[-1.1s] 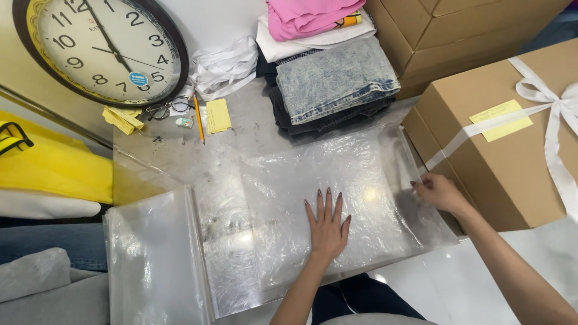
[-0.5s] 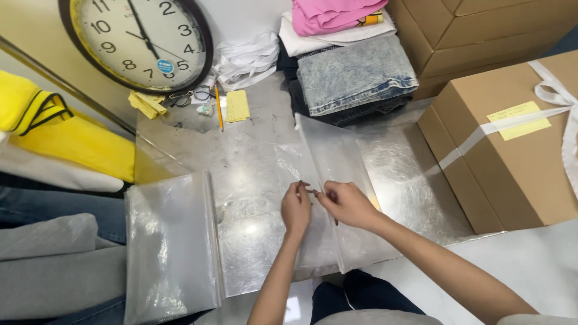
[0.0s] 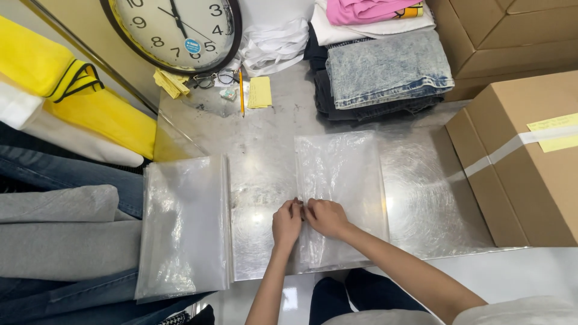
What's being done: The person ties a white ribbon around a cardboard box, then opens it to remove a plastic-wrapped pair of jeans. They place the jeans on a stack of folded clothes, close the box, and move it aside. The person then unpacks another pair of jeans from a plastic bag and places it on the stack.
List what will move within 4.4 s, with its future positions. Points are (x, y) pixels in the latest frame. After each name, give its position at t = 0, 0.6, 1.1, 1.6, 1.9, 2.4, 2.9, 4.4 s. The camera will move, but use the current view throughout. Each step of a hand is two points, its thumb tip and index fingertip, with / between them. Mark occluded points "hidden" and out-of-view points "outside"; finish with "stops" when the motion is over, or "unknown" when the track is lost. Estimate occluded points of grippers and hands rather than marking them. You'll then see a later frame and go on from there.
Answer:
clear plastic bag: (341, 199) (340, 196) (342, 195) (343, 197) (343, 196) (338, 199) (307, 197) (298, 202)
left hand: (295, 204)/(298, 203) (308, 208)/(303, 208) (307, 208)/(302, 209) (306, 207)/(296, 200) (304, 206)/(298, 207) (294, 213)/(295, 209) (259, 207)/(261, 206) (246, 204)/(247, 202)
right hand: (306, 212)/(312, 214) (377, 262)/(383, 211) (395, 254)/(396, 217) (414, 244)/(411, 221) (392, 207)/(397, 194) (380, 203)/(379, 201) (334, 169)/(335, 171) (326, 176)/(328, 175)

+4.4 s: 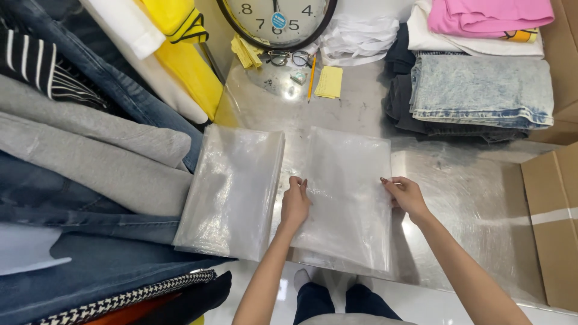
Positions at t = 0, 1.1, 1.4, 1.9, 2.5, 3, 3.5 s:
clear plastic bag: (346, 199) (242, 194) (239, 193) stops
left hand: (302, 186)/(302, 185) (191, 192)/(191, 193) (200, 197)/(185, 187) (256, 219)/(229, 199) (249, 233)/(219, 208) (261, 218)/(228, 194) (265, 205)/(240, 191)
right hand: (384, 181)/(385, 180) (270, 184)/(277, 182) (270, 171)/(277, 166) (224, 197)/(215, 184) (226, 179)/(220, 153) (246, 190)/(239, 175) (321, 177)/(311, 167)

